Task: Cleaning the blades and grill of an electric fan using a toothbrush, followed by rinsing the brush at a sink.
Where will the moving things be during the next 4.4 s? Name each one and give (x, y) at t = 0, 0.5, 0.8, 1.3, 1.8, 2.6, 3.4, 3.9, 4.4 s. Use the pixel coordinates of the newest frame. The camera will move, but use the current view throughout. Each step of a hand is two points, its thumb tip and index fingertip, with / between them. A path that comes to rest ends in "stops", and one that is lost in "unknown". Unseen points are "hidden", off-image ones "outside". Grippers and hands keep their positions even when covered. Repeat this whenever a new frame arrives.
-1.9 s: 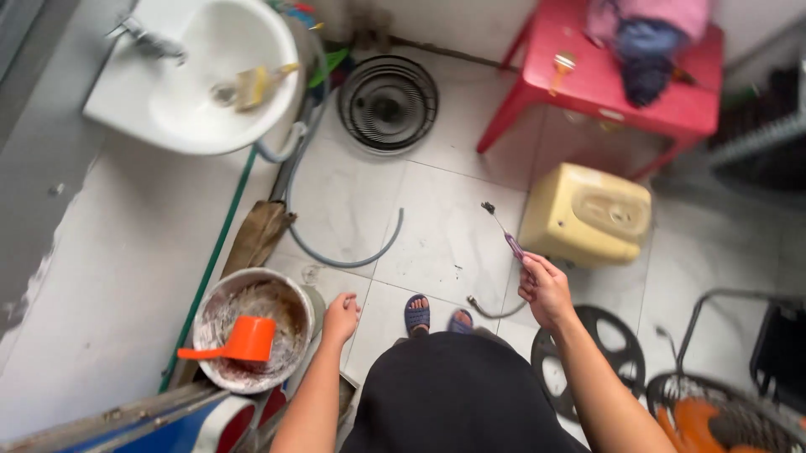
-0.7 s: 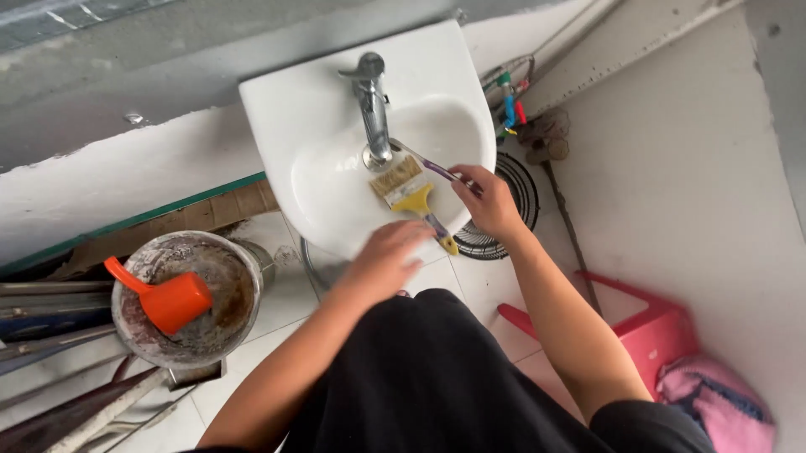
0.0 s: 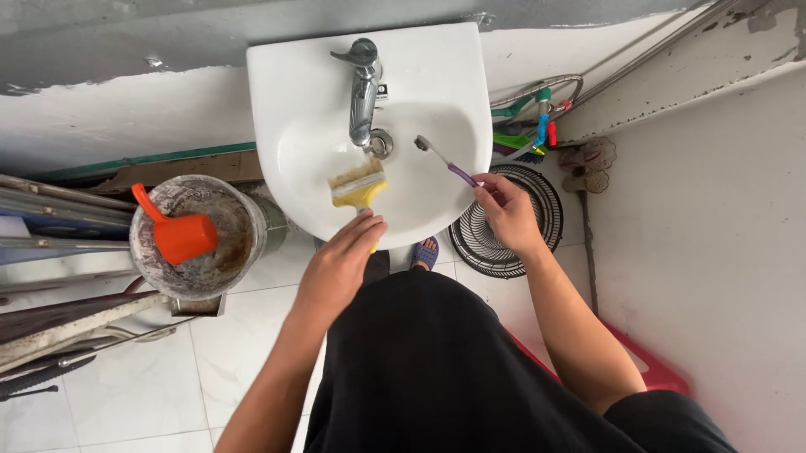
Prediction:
purple toothbrush: (455, 169) (458, 166) (462, 164) (456, 159) (479, 145) (501, 150) outside outside outside
wide yellow paintbrush: (361, 196) (366, 192) (366, 193) (387, 188) (400, 154) (408, 124) outside outside outside
left hand: (370, 245)/(387, 225) (362, 196)/(372, 181) (359, 147)/(361, 145) (394, 170)/(399, 168) (400, 196)/(405, 183) (419, 170)/(424, 160) outside outside outside
right hand: (480, 191)/(475, 181) (483, 193)/(478, 180) (487, 192)/(481, 180) (477, 188)/(472, 177) (494, 182)/(491, 169) (509, 173)/(508, 160) outside outside outside

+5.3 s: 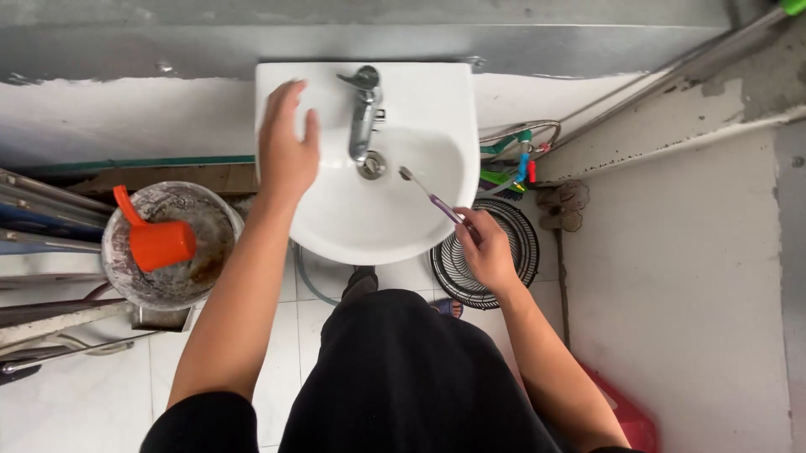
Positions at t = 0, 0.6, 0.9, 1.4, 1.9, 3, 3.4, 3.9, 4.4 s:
purple toothbrush: (436, 200) (418, 212) (421, 206) (404, 189) (380, 185) (381, 186) (376, 179) (381, 186) (382, 188)
left hand: (308, 110)/(303, 84) (343, 86)/(342, 71) (351, 88)/(342, 85) (360, 97)/(351, 99) stops
right hand: (462, 230)/(457, 215) (441, 233)/(437, 220) (439, 234)/(437, 217) (426, 211)/(422, 201) (399, 200)/(394, 196) (400, 203)/(398, 196) (396, 198)/(393, 190) (400, 204)/(397, 198) (403, 206)/(401, 199)

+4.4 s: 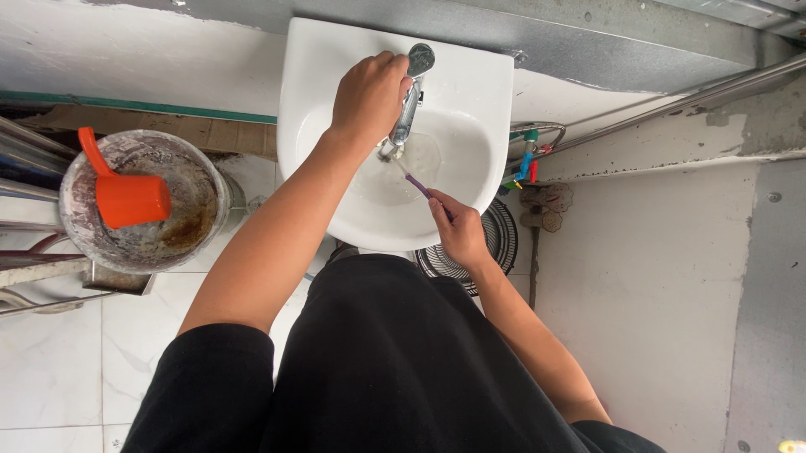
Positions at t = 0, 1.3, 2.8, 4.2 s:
left hand: (404, 79)/(395, 85) (405, 79)/(397, 83) (403, 79)/(395, 85) (387, 83)/(383, 88)

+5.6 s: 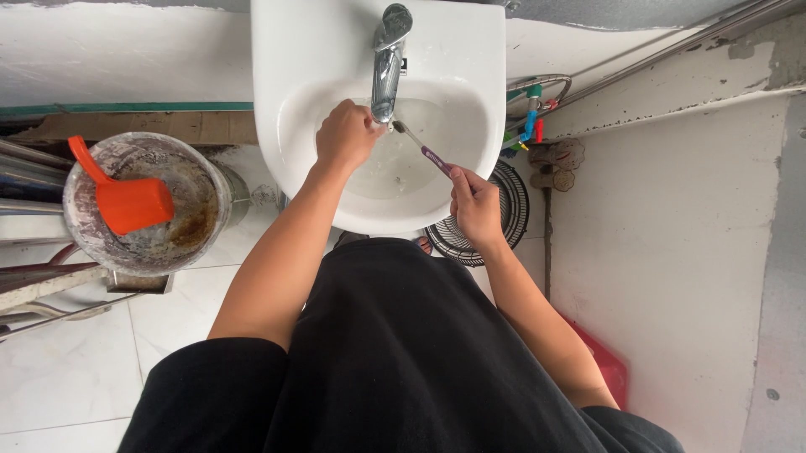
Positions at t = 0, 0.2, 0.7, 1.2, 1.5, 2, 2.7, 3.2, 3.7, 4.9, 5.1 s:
purple toothbrush: (428, 154) (431, 154) (408, 160) stops
left hand: (373, 130)/(370, 131) (369, 126)/(367, 128) (387, 125)/(381, 135) (376, 125)/(367, 134) (378, 129)/(370, 134) (370, 130)/(373, 138) (370, 118)/(379, 128) (381, 127)/(380, 122) (393, 129)/(388, 123) (378, 120)/(375, 128) (376, 117)/(375, 126)
right hand: (457, 170)/(445, 169) (461, 170)/(445, 174) (439, 178)/(422, 181) (425, 182)/(407, 184) (428, 183)/(411, 185) stops

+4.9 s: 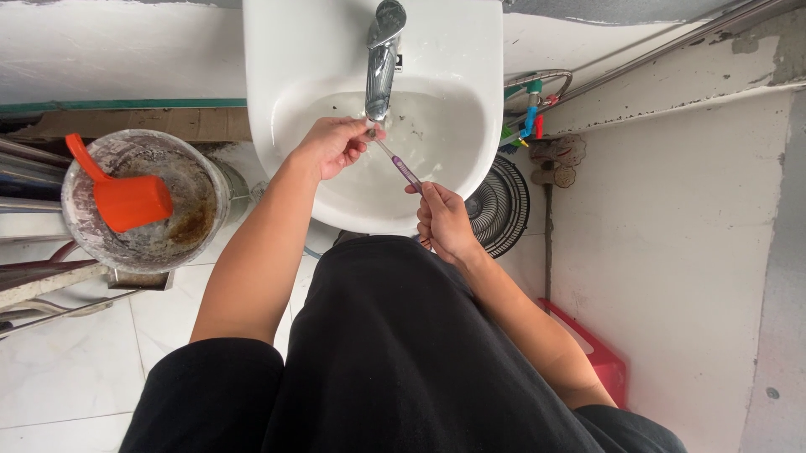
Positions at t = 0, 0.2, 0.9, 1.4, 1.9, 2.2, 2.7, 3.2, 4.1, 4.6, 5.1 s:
purple toothbrush: (398, 162) (398, 162) (416, 143) (389, 118) (386, 132) (392, 132) (411, 142) (415, 142) (405, 145) (430, 164) (468, 162)
left hand: (373, 119)/(371, 126) (372, 115)/(371, 124) (361, 122)/(366, 128) (330, 127)/(335, 127) (335, 120)/(345, 115) (355, 121)/(358, 120) (352, 100)/(357, 115) (370, 114)/(371, 125) (344, 61)/(352, 86) (376, 47)/(351, 51) (336, 18)/(320, 13)
right hand: (426, 188)/(404, 189) (427, 187)/(404, 189) (435, 167)/(431, 167) (398, 123)/(410, 140) (408, 147)/(409, 156) (409, 149)/(413, 152) (440, 164)/(434, 154) (440, 164)/(434, 154) (438, 156)/(421, 169) (464, 180)/(444, 190) (499, 192)/(494, 177)

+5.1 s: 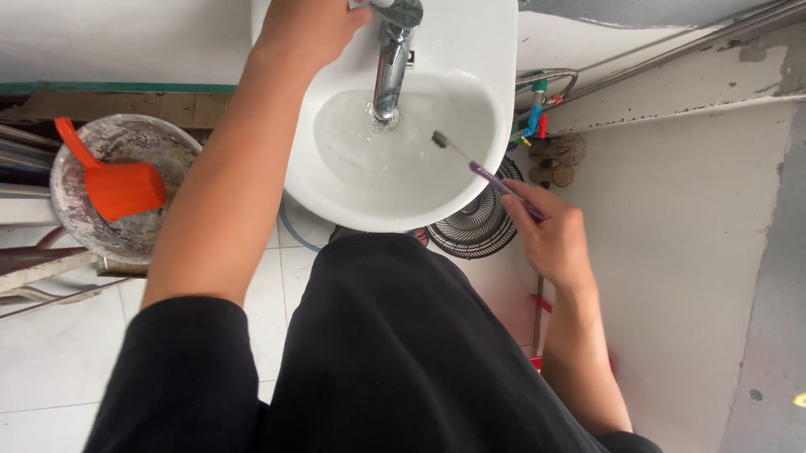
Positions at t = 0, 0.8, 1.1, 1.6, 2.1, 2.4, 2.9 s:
purple toothbrush: (479, 170) (492, 173) (459, 217) (452, 221) (499, 172) (410, 244) (369, 215)
left hand: (350, 17)/(334, 11) (363, 168)/(366, 148) (356, 216)/(351, 200) (345, 316)/(342, 296) (289, 396)/(296, 378) (249, 430)/(258, 413) (266, 445)/(272, 419)
right hand: (510, 202)/(504, 186) (517, 180)/(514, 172) (481, 230)/(470, 220) (491, 222)/(488, 215) (515, 202)/(503, 188) (438, 260)/(440, 246) (402, 233)/(397, 219)

